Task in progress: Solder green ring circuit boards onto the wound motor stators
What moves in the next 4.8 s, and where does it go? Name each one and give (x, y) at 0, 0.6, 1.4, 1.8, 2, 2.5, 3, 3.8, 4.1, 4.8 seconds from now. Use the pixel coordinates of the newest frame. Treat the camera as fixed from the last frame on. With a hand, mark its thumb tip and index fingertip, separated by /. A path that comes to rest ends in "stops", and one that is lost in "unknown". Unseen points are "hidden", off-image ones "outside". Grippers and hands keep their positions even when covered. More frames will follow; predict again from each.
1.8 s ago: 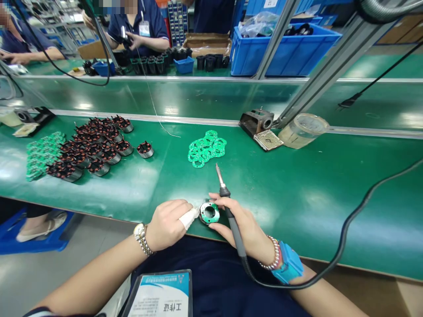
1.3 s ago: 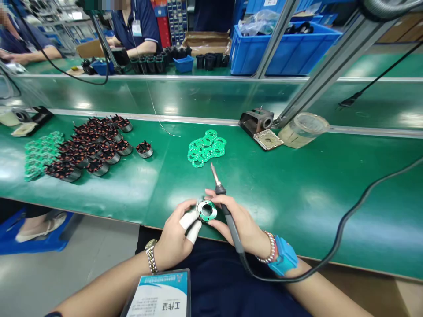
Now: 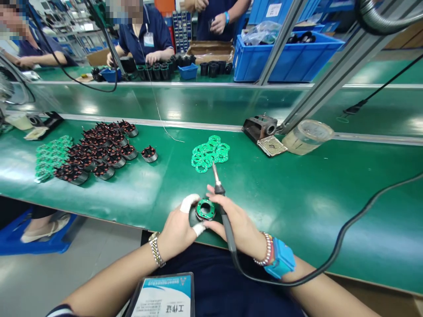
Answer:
soldering iron: (225, 220) (202, 168) (226, 205) (233, 222) (235, 224) (262, 234) (268, 231) stops
stator with green ring board: (205, 210) (170, 147) stops
copper-wound motor stator: (149, 154) (151, 154) (183, 201) (185, 202) (191, 213) (194, 224) (196, 222) stops
green ring circuit board: hidden hidden (215, 199) (216, 210) (213, 214) (217, 211) stops
left hand: (203, 218)/(198, 194) (160, 161)/(153, 144) (178, 213)/(171, 185) (187, 214)/(186, 188) (195, 224)/(195, 201) (197, 232)/(200, 208) (199, 230)/(202, 206) stops
right hand: (208, 218)/(209, 197) (197, 165)/(193, 160) (215, 202)/(209, 190) (216, 215)/(213, 204) (219, 216)/(217, 210) (238, 220)/(232, 216) (243, 222)/(237, 222) (241, 224)/(234, 222) stops

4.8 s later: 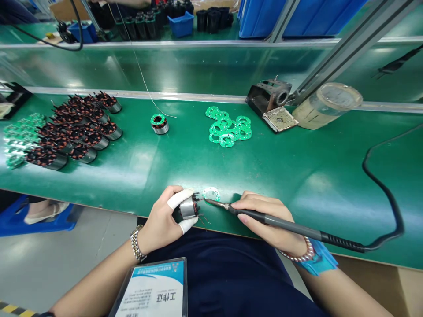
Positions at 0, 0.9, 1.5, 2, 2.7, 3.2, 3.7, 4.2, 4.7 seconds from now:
soldering iron: (267, 219) (266, 218) (272, 217) (271, 211) (260, 220) (261, 202) (250, 197) (221, 200) (218, 202)
copper-wound motor stator: (189, 207) (189, 207) (189, 207) (189, 207) (189, 207) (199, 199) stops
green ring circuit board: (212, 195) (212, 195) (212, 195) (212, 195) (212, 195) (225, 195) (224, 186) (203, 198) (202, 198)
left hand: (192, 214)/(195, 189) (192, 214)/(195, 189) (192, 213)/(195, 189) (192, 213)/(195, 188) (194, 215)/(195, 189) (204, 209)/(203, 185) (202, 208)/(192, 190) (206, 209)/(204, 183) (204, 208)/(204, 181)
right hand: (239, 211)/(231, 209) (238, 210)/(230, 208) (244, 208)/(237, 203) (246, 202)/(242, 194) (239, 206)/(231, 203) (227, 201)/(235, 179) (222, 191)/(230, 169) (196, 209)/(196, 186) (196, 207)/(193, 189)

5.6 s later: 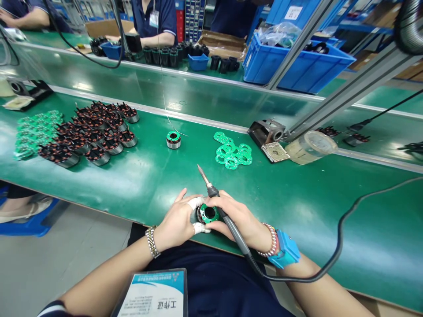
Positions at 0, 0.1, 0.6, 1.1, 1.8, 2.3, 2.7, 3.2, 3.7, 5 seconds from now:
soldering iron: (227, 219) (227, 219) (256, 228) (242, 238) (225, 227) (233, 232) (260, 241) (265, 243) (270, 243) (227, 224)
left hand: (211, 227)/(212, 202) (210, 226)/(211, 202) (213, 232)/(210, 198) (210, 223)/(209, 202) (200, 204)/(201, 202) (205, 206)/(203, 207) (203, 207)/(200, 208) (201, 206)/(198, 207) (201, 207)/(197, 207) (205, 213)/(199, 214)
right hand: (208, 227)/(205, 206) (208, 228)/(206, 207) (230, 218)/(232, 210) (226, 228)/(223, 220) (210, 222)/(209, 206) (217, 223)/(212, 213) (236, 225)/(231, 219) (237, 226)/(227, 224) (240, 225)/(232, 218) (210, 211)/(206, 204)

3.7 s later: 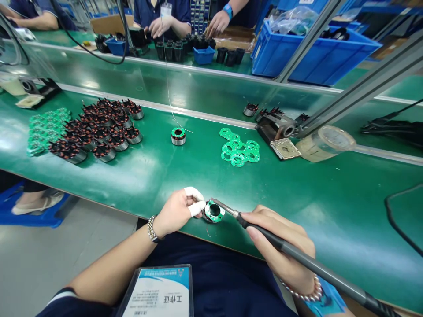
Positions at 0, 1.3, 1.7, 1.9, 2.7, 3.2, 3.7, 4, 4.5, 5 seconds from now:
soldering iron: (280, 245) (234, 222) (233, 223) (260, 234) (275, 244) (237, 224) (235, 230) (236, 236) (256, 246) (273, 262)
left hand: (206, 205)/(202, 204) (211, 211)/(204, 211) (208, 207)/(203, 211) (207, 207)/(203, 210) (207, 207)/(202, 210) (205, 204)/(203, 205) (211, 216)/(206, 216) (212, 213)/(205, 213) (209, 211)/(203, 213) (207, 212)/(202, 211)
right hand: (247, 224)/(239, 217) (215, 209)/(212, 201) (216, 207)/(213, 199) (233, 214)/(227, 207) (246, 227)/(234, 225) (219, 220)/(209, 207) (213, 224)/(217, 206) (217, 220)/(213, 213) (231, 225)/(224, 222) (246, 241)/(235, 236)

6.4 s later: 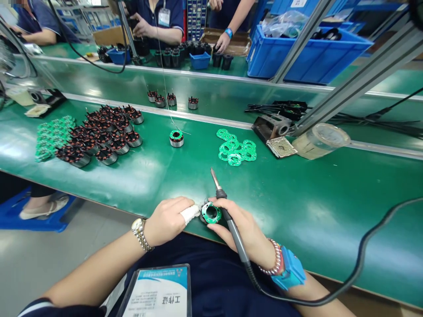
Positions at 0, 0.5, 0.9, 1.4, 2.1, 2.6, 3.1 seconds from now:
soldering iron: (231, 224) (230, 225) (239, 218) (238, 224) stops
left hand: (193, 212)/(199, 213) (196, 218)/(204, 212) (201, 222)/(206, 212) (199, 213)/(204, 211) (200, 218)/(202, 202) (200, 211)/(205, 210) (201, 221)/(211, 213)
right hand: (212, 221)/(210, 204) (211, 220)/(210, 205) (216, 220)/(219, 199) (217, 221)/(217, 204) stops

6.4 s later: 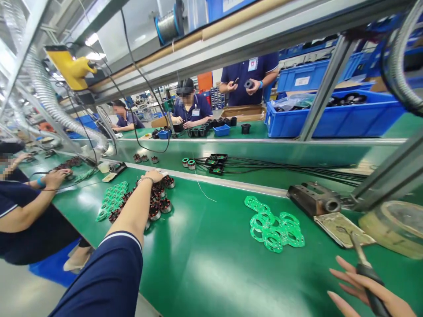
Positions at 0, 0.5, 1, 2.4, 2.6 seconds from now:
soldering iron: hidden hidden (369, 307) outside outside

